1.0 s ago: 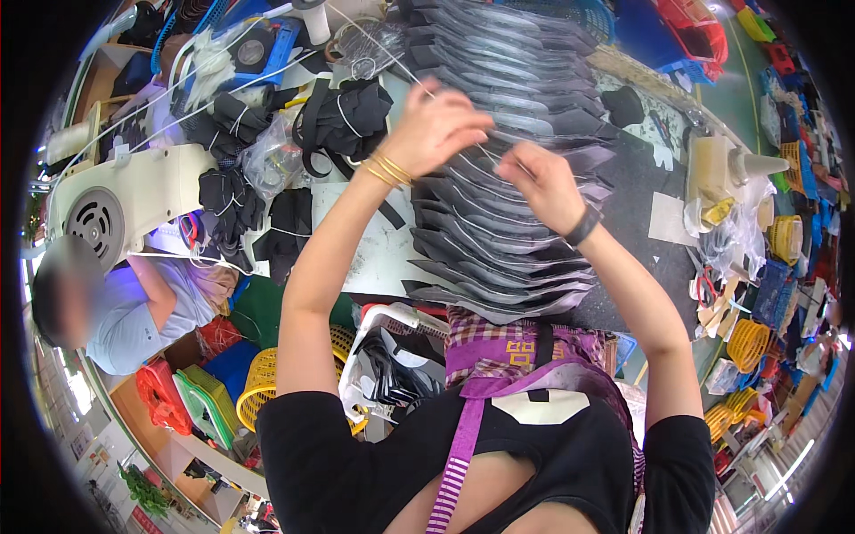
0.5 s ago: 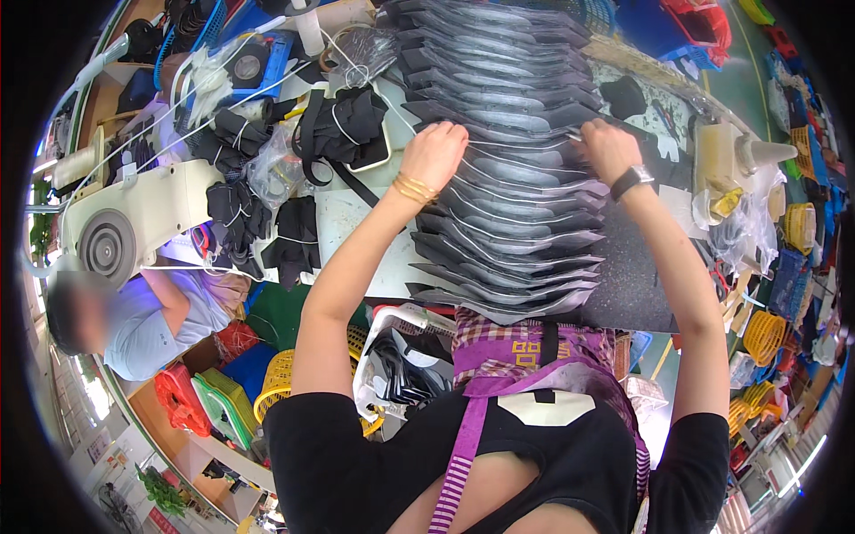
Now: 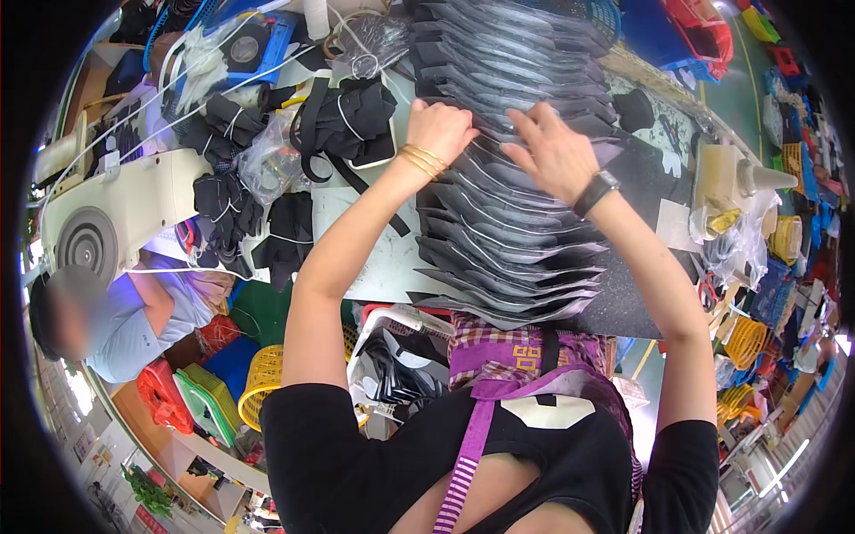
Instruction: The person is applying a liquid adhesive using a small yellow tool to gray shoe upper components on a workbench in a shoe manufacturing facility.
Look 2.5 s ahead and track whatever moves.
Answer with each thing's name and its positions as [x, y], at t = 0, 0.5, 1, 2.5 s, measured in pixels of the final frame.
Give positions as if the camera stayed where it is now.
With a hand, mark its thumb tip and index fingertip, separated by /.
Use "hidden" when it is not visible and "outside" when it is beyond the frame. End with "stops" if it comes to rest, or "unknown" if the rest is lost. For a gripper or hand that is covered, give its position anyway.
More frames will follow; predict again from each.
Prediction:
thin white reinforcing tape: [405, 96] [399, 81] [423, 93] [363, 87]
left hand: [474, 133]/[460, 129] [455, 128]/[446, 125] [478, 139]/[480, 134] [449, 111]/[437, 106]
right hand: [514, 144]/[517, 118] [476, 129]/[476, 125] [485, 147]/[499, 137] [469, 115]/[483, 107]

